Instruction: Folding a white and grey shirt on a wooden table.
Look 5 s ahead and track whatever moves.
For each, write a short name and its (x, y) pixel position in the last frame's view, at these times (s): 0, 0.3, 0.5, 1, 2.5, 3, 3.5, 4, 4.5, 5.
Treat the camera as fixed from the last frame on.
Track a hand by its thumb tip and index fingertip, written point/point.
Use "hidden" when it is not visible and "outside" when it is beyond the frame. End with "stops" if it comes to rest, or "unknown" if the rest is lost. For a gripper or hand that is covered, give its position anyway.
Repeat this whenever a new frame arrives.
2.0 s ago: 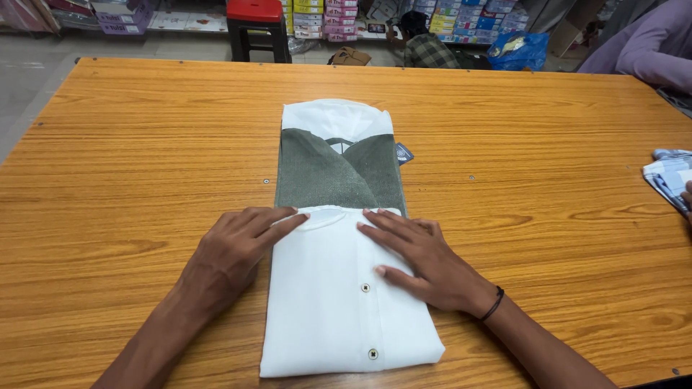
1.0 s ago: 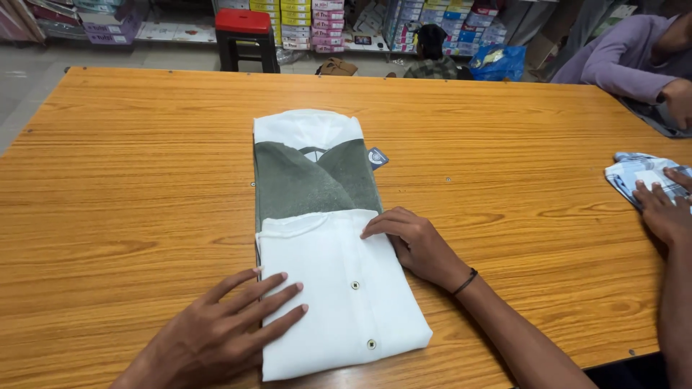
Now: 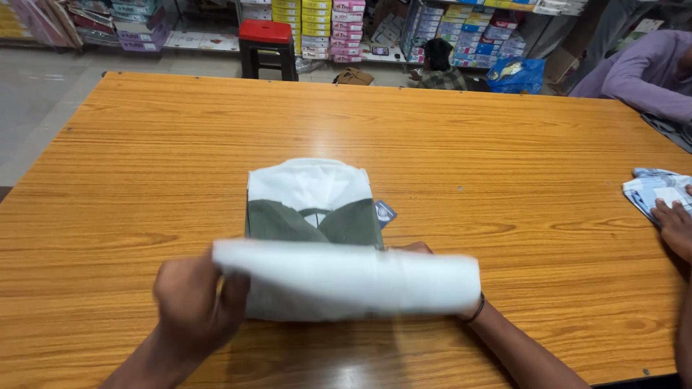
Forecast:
white and grey shirt: (330, 251) (319, 233) (319, 234) (346, 248) (343, 271) (338, 253) (335, 255) (337, 260) stops
left hand: (257, 256)/(251, 250) (255, 175)/(248, 176) (265, 197)/(243, 170) (264, 204)/(261, 195) (320, 287)/(313, 217) (262, 203)/(256, 181) (309, 253)/(307, 204) (325, 297)/(339, 235) (317, 289)/(325, 236) (340, 335)/(363, 266)
right hand: (374, 281)/(364, 265) (370, 242)/(370, 217) (372, 241)/(378, 205) (407, 214)/(411, 194) (370, 285)/(364, 223) (396, 239)/(400, 222) (370, 268)/(360, 226) (363, 276)/(358, 219) (373, 270)/(367, 215) (362, 290)/(349, 233)

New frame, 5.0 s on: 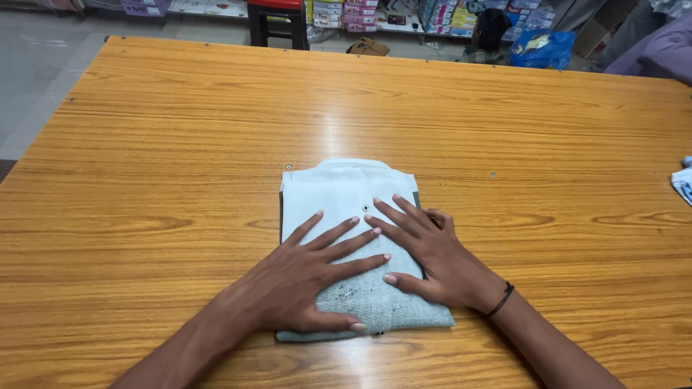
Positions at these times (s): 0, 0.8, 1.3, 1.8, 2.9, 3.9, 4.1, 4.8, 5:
white and grey shirt: (360, 252) (356, 254) (355, 251) (357, 241) (352, 270) (350, 248) (346, 244) (340, 236) (341, 237)
left hand: (362, 330)/(386, 255) (322, 245)/(330, 198) (320, 241)/(326, 194) (329, 245)/(334, 208) (343, 274)/(352, 219) (335, 277)/(343, 211) (324, 265)/(328, 199) (335, 263)/(343, 206) (330, 263)/(336, 204)
right hand: (384, 281)/(369, 218) (391, 247)/(387, 196) (391, 246)/(389, 196) (408, 278)/(399, 251) (384, 263)/(380, 207) (386, 266)/(379, 210) (393, 259)/(387, 207) (386, 264)/(373, 209) (387, 270)/(375, 215)

